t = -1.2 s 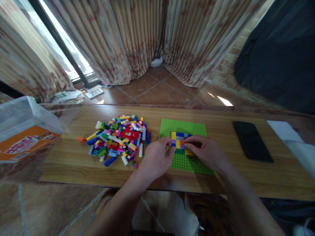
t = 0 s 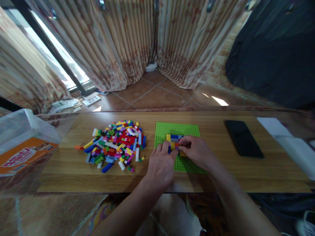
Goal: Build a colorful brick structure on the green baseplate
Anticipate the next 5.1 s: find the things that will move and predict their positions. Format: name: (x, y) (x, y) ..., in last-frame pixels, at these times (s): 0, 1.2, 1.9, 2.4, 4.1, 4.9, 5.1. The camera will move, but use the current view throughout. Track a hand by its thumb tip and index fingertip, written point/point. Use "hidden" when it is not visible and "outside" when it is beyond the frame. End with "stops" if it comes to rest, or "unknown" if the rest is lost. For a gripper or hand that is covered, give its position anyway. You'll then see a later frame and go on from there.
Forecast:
left hand: (172, 157)/(177, 152) (165, 152)/(167, 139) (168, 147)/(165, 136) (166, 147)/(164, 137) (164, 145)/(165, 138) (164, 142)/(167, 137) (137, 126)/(140, 122)
right hand: (179, 148)/(179, 147) (182, 141)/(178, 139) (185, 145)/(181, 138) (185, 145)/(180, 138) (181, 140)/(178, 138) (178, 139)/(177, 138) (175, 140)/(175, 137)

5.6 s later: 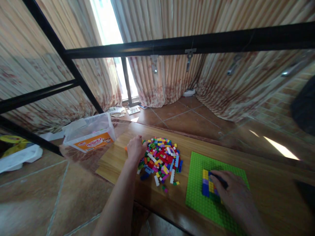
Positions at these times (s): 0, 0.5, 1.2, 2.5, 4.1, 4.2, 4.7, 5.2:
white brick with small green and yellow pieces: (155, 141) (176, 143) (210, 164) (213, 172) hidden hidden hidden hidden
small orange brick: hidden hidden (211, 170) (204, 168) hidden hidden hidden (203, 169)
left hand: (146, 142)/(142, 138) (176, 146)/(176, 139) (210, 167)/(212, 161) (206, 164)/(203, 162) (208, 166)/(203, 173) (206, 166)/(203, 173) (203, 167)/(202, 174) (202, 167)/(203, 174)
right hand: (212, 177)/(210, 174) (220, 172)/(215, 168) (209, 174)/(210, 163) (219, 165)/(207, 165) (207, 165)/(203, 170) (205, 166)/(203, 170) unknown

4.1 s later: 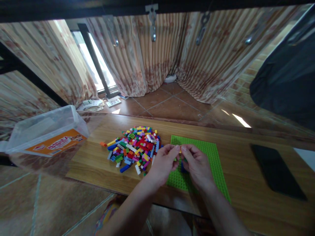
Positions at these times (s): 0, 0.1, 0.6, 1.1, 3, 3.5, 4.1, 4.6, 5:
white brick with small green and yellow pieces: hidden hidden hidden hidden (177, 153) (178, 147) (178, 148) (168, 150) (164, 153)
small orange brick: hidden hidden hidden (179, 150) (172, 150) (171, 148) (170, 145) hidden hidden
left hand: (182, 147)/(179, 154) (181, 147)/(179, 154) (179, 149)/(179, 155) (178, 149)/(179, 155) (170, 144)/(172, 147) (168, 141)/(170, 145) (171, 143)/(171, 149) (168, 142)/(168, 148) (159, 140)/(161, 148)

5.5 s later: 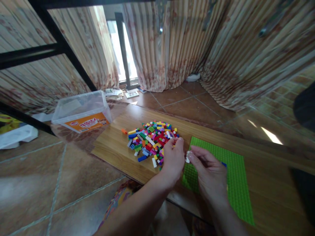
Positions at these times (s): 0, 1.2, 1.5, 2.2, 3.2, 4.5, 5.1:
white brick with small green and yellow pieces: (188, 157) (176, 159) stops
small orange brick: hidden hidden (179, 134) (241, 159) hidden (206, 155) (205, 156)
left hand: (182, 138)/(184, 145) (163, 127)/(161, 128) (180, 137)/(179, 137) (201, 159)/(204, 152) (208, 166)/(211, 164) (199, 165)/(204, 155) (200, 161)/(195, 143)
right hand: (189, 153)/(191, 148) (182, 152)/(178, 150) (196, 149)/(192, 142) (243, 159)/(237, 155) (222, 160)/(217, 160) (209, 156)/(206, 153) (207, 157)/(204, 154)

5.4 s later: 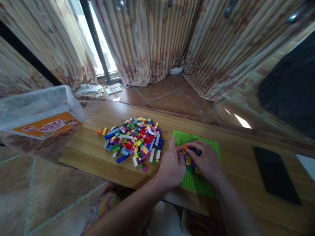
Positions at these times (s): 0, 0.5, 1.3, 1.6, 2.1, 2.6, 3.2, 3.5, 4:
small red brick: hidden hidden hidden hidden (151, 139) (169, 137) (197, 146) (191, 148) (192, 149)
right hand: (187, 148)/(184, 147) (186, 148)/(184, 146) (187, 146)/(185, 147) (188, 146)/(185, 147) (190, 145)/(186, 146) (193, 143)/(189, 140) (192, 149)/(192, 142) (189, 152)/(188, 144) (190, 153)/(190, 146)

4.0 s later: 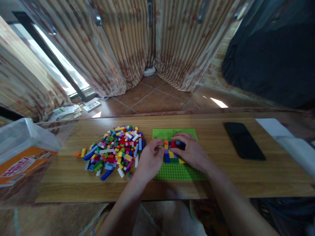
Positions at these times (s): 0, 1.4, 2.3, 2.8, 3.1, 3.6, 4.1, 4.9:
small lime green brick: hidden hidden hidden hidden hidden (122, 130) (168, 140) (175, 142)
left hand: (162, 148)/(164, 141) (165, 153)/(172, 143) (167, 157)/(173, 146) (110, 139)/(110, 135) (108, 142)/(109, 140) (126, 132)/(123, 132) (168, 142)/(167, 146) (164, 144)/(165, 141)
right hand: (172, 148)/(171, 141) (170, 146)/(168, 142) (170, 145)/(169, 143) (169, 145)/(169, 144) (168, 144)/(168, 144) (181, 133)/(178, 131) (168, 145)/(165, 140) (174, 143)/(171, 142)

